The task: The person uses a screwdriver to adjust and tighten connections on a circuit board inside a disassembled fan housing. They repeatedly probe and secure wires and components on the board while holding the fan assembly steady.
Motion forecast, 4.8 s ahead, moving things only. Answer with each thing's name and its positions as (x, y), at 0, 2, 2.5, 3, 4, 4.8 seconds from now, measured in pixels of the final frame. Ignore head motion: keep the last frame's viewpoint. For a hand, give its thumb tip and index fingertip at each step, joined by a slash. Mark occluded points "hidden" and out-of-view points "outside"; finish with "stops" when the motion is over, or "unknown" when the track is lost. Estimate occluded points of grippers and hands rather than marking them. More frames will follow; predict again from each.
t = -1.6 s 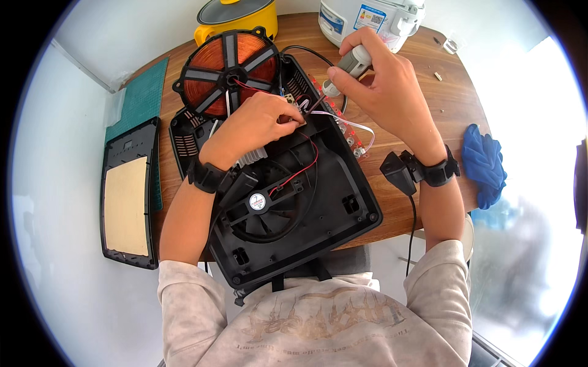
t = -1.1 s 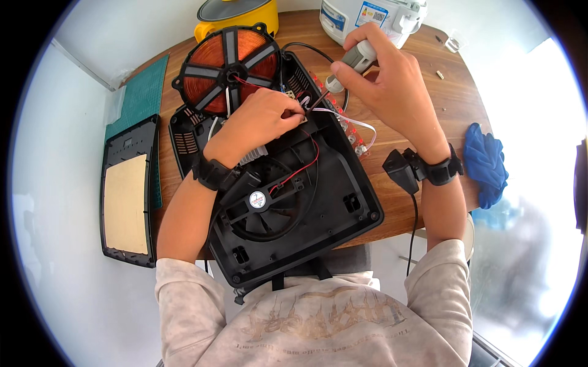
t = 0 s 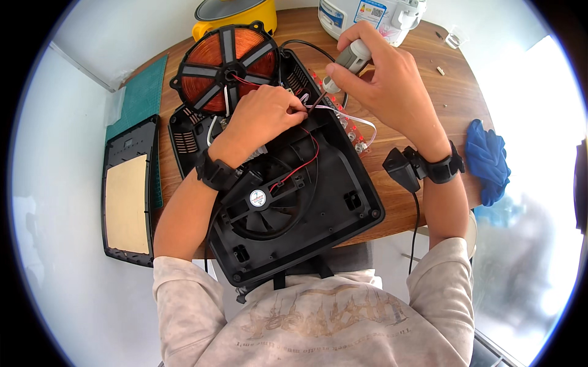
right hand: (329, 70)/(344, 50) (332, 71)/(347, 51) (333, 73)/(350, 51) (336, 82)/(353, 62) (314, 78)/(343, 50) (319, 77)/(350, 54)

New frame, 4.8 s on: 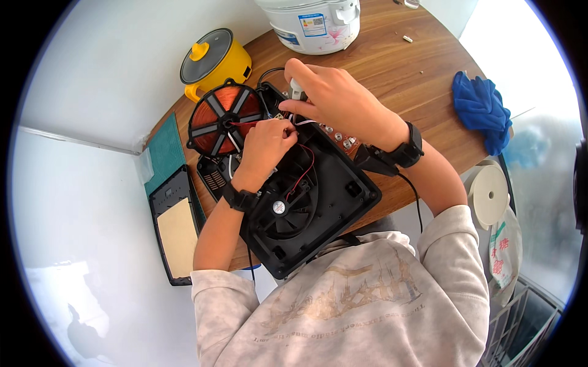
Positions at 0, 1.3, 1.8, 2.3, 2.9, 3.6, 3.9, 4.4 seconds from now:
grey and white screwdriver: (297, 91) (320, 87) (322, 87) (322, 89) (330, 88) stops
right hand: (286, 108)/(300, 80) (300, 102)/(321, 71) (305, 103)/(324, 73) (303, 105)/(322, 76) (309, 107)/(328, 76) (313, 103)/(333, 75) stops

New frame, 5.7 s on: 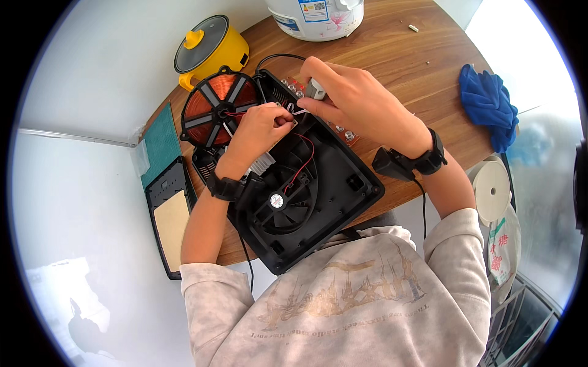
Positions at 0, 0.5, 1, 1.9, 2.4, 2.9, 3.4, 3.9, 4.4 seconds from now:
grey and white screwdriver: (313, 91) (313, 88) (360, 78) hidden hidden hidden hidden hidden hidden
left hand: (290, 126)/(288, 119) (291, 127)/(289, 119) (289, 129)/(292, 119) (293, 125)/(291, 118) (294, 124)/(290, 117) (291, 126)/(286, 119) (291, 127)/(289, 118) (295, 124)/(291, 120) (278, 121)/(275, 117)
right hand: (303, 105)/(310, 80) (302, 102)/(311, 75) (356, 67)/(368, 52) (348, 162)/(355, 151) stops

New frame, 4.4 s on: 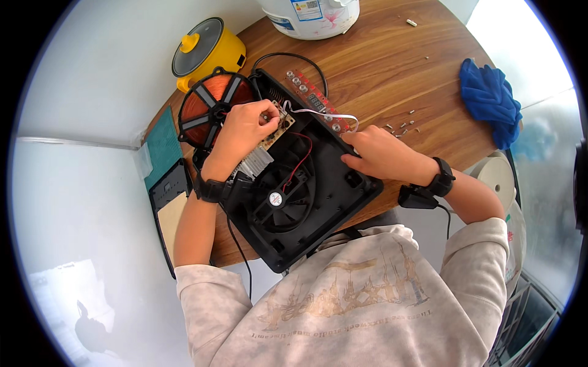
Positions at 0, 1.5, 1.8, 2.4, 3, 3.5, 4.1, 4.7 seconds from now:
grey and white screwdriver: hidden hidden hidden hidden hidden hidden (309, 83) (322, 91)
left hand: (276, 120)/(273, 117) (281, 135)/(278, 132) (281, 134)/(278, 132) (283, 134)/(280, 130) (283, 134)/(282, 128) (285, 123)/(285, 117) stops
right hand: (346, 162)/(354, 150) (346, 160)/(352, 147) (347, 161)/(354, 147) (295, 108)/(301, 93) (296, 115)/(289, 88) (295, 113)/(291, 86) (306, 97)/(290, 65) (315, 103)/(295, 65)

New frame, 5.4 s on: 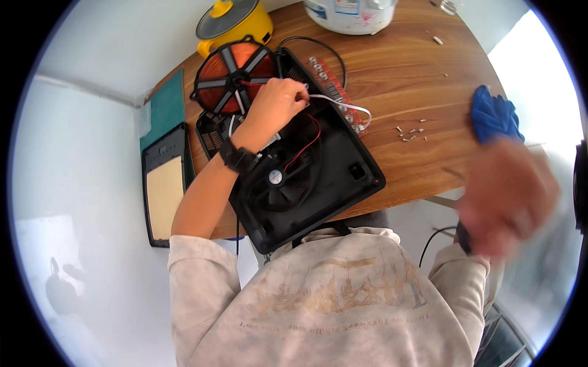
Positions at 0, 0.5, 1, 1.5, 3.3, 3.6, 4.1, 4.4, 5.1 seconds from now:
grey and white screwdriver: (439, 162) (504, 262) (453, 228) (412, 165) (388, 124) (379, 106) (367, 82) (372, 81) (385, 77)
left hand: (302, 102)/(300, 99) (306, 101)/(305, 100) (306, 98)/(305, 97) (303, 101)/(303, 100) (293, 111)/(293, 101) (293, 114)/(292, 99) (295, 112)/(293, 96) stops
right hand: (465, 254)/(469, 226) (509, 358)/(508, 351) (398, 245)/(389, 246) (361, 182)/(342, 169) (361, 130)/(359, 117) (321, 101)/(318, 101) (313, 99)/(310, 96) (317, 95)/(317, 93) (317, 98)/(315, 97)

